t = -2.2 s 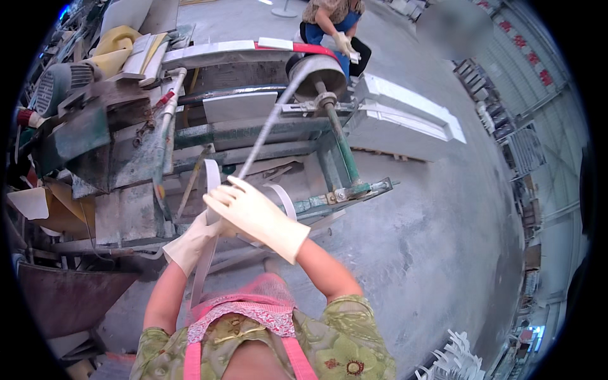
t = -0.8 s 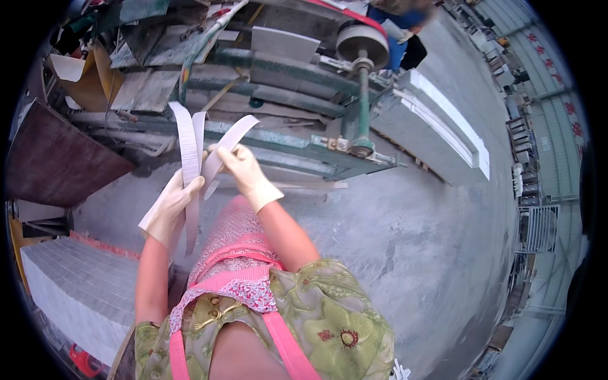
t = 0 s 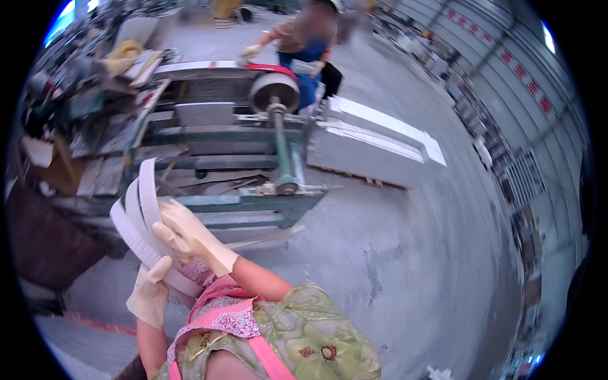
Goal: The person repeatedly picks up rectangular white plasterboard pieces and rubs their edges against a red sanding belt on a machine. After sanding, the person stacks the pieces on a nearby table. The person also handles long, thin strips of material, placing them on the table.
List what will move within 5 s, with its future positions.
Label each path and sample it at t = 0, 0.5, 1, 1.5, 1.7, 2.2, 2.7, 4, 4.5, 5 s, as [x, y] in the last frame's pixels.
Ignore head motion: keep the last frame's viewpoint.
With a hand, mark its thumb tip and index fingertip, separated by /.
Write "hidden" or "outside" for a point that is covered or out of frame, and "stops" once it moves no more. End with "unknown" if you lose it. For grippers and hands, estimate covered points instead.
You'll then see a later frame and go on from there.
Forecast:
bundle of long white strips: [144, 242] [189, 227] [144, 263] [113, 320] [122, 313] [124, 283] [139, 285] [192, 301] [148, 301] [130, 304]
long thin white strip: [259, 236] [259, 236] [259, 236] [259, 236] [259, 236] [259, 236] [259, 236] [221, 248] [143, 276] [107, 275]
left hand: [167, 261]/[166, 236] [187, 205]/[185, 191] [164, 260]/[159, 240] [108, 302]/[103, 287] [101, 294]/[100, 283] [121, 267]/[120, 263] [145, 270]/[146, 269] [197, 292]/[199, 292] [157, 290]/[155, 288] [133, 291]/[130, 294]
right hand: [160, 232]/[154, 223] [505, 149]/[505, 149] [273, 234]/[273, 221] [247, 241]/[243, 247] [252, 233]/[247, 239] [250, 191]/[244, 201] [233, 209]/[233, 220] [226, 253]/[229, 251] [154, 279]/[156, 284] [126, 221]/[124, 228]

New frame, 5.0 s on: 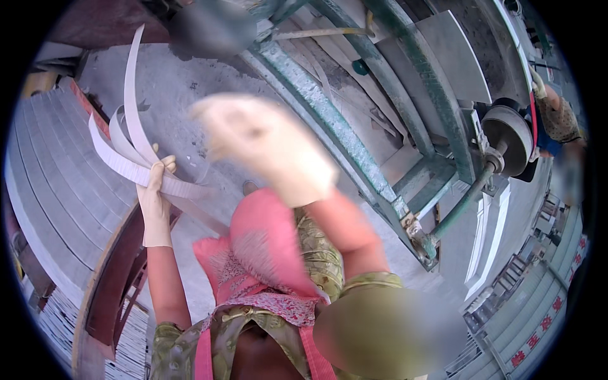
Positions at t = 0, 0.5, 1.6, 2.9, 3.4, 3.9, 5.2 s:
bundle of long white strips: [143, 173] [160, 150] [162, 159] [281, 275] [231, 236] [206, 260] [187, 264]
long thin white strip: [133, 114] [167, 120] [167, 108] hidden hidden hidden hidden
long thin white strip: [323, 81] [323, 81] [405, 87] [266, 221] [269, 223] [234, 242] [394, 311]
left hand: [158, 163]/[152, 150] [181, 149]/[176, 149] [177, 151]/[175, 142] [199, 250]/[228, 160] [162, 259]/[165, 181] [130, 285]/[107, 230] [136, 294]/[109, 231]
right hand: [222, 110]/[209, 104] [337, 97]/[357, 95] [381, 119]/[378, 111] [347, 309]/[335, 290] [362, 288]/[358, 265] [366, 301]/[346, 263] [417, 273]/[416, 230]

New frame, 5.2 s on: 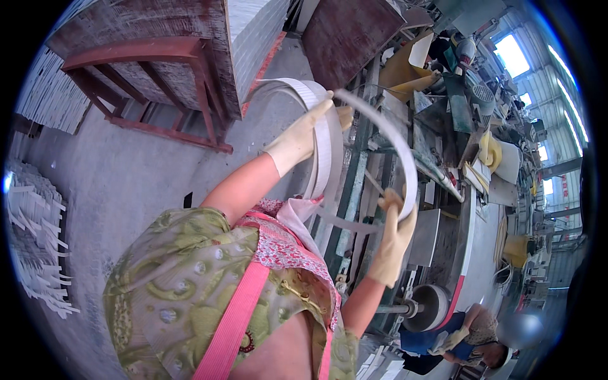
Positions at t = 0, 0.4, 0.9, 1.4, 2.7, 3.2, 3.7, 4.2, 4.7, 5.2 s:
bundle of long white strips: [325, 128] [334, 120] [338, 89] [381, 30] outside outside outside outside outside outside
long thin white strip: [404, 157] [347, 101] hidden hidden hidden hidden hidden hidden hidden hidden
left hand: [327, 102]/[333, 94] [328, 90]/[349, 98] [340, 53]/[345, 49] outside/[389, 3] outside unknown
right hand: [392, 200]/[396, 189] [341, 118]/[361, 105] [342, 107]/[370, 92] [353, 50]/[386, 37] outside outside outside outside outside outside

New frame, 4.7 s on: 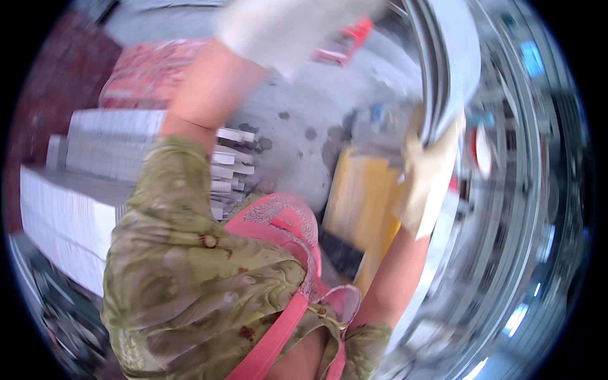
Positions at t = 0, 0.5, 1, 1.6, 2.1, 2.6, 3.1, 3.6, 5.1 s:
bundle of long white strips: [447, 52] [345, 33] [271, 18] outside [150, 74] stops
left hand: outside [345, 11]/[353, 6] outside unknown
right hand: [415, 110]/[447, 91] [394, 103]/[405, 79] [336, 51]/[334, 27] outside [245, 46]/[244, 45] [213, 32]/[211, 36] [245, 44]/[242, 45] [216, 107]/[214, 113] [418, 234]/[415, 235]

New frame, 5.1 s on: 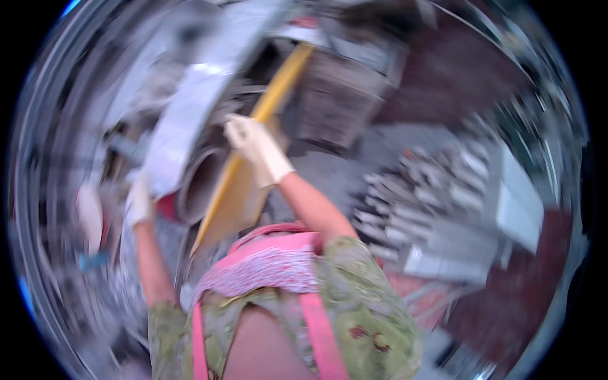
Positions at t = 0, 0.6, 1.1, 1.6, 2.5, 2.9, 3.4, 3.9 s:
stack of small white boards: hidden [157, 182] [165, 161] [165, 142] [183, 117] [175, 118] [177, 120] [189, 131]
small rectangular white board: hidden [169, 148] [175, 134] [166, 129] hidden hidden hidden hidden
small rectangular white board: hidden hidden hidden hidden [191, 92] [198, 95] [195, 94] [203, 79]
left hand: [143, 177]/[146, 172] [147, 177]/[158, 170] [165, 156]/[164, 156] [176, 135]/[169, 133] [189, 109]/[170, 120] [182, 108]/[164, 123] [184, 108]/[165, 123] [190, 107]/[189, 110]
right hand: [231, 126]/[230, 123] [185, 165]/[179, 144] [179, 152]/[180, 122] [172, 131]/[177, 125] [193, 103]/[201, 82] [206, 101]/[212, 85] [203, 107]/[204, 89] [204, 97]/[207, 73]

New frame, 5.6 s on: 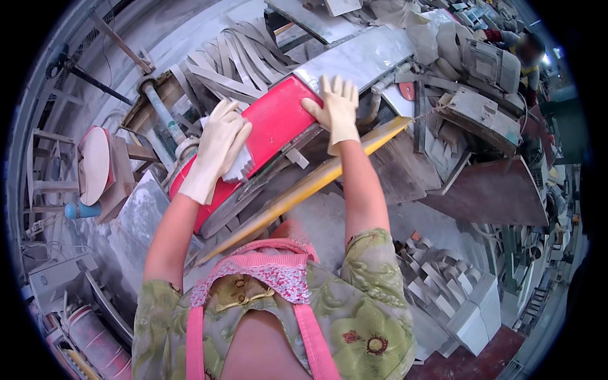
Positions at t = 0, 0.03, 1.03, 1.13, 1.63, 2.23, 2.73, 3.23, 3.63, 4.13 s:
stack of small white boards: [233, 157] [233, 157] [229, 159] [230, 159] [224, 145] [228, 148] [209, 162] [209, 164] [209, 165] [205, 170]
small rectangular white board: [315, 78] [316, 79] [333, 70] [331, 70] [251, 121] hidden hidden hidden hidden hidden
left hand: [248, 128]/[248, 123] [248, 128]/[247, 125] [246, 138]/[248, 122] [244, 139]/[247, 123] [192, 109]/[207, 99] [230, 101]/[244, 104] [176, 142]/[191, 134] [175, 163]/[182, 145] [206, 187]/[182, 147] [199, 179]/[195, 156]
right hand: [310, 96]/[329, 75] [312, 96]/[329, 74] [328, 88]/[348, 67] [329, 86]/[346, 67] [270, 116]/[268, 124] [216, 181]/[270, 146] [232, 183]/[239, 131] [231, 179]/[236, 127] [233, 184]/[228, 129] [232, 189]/[224, 139]

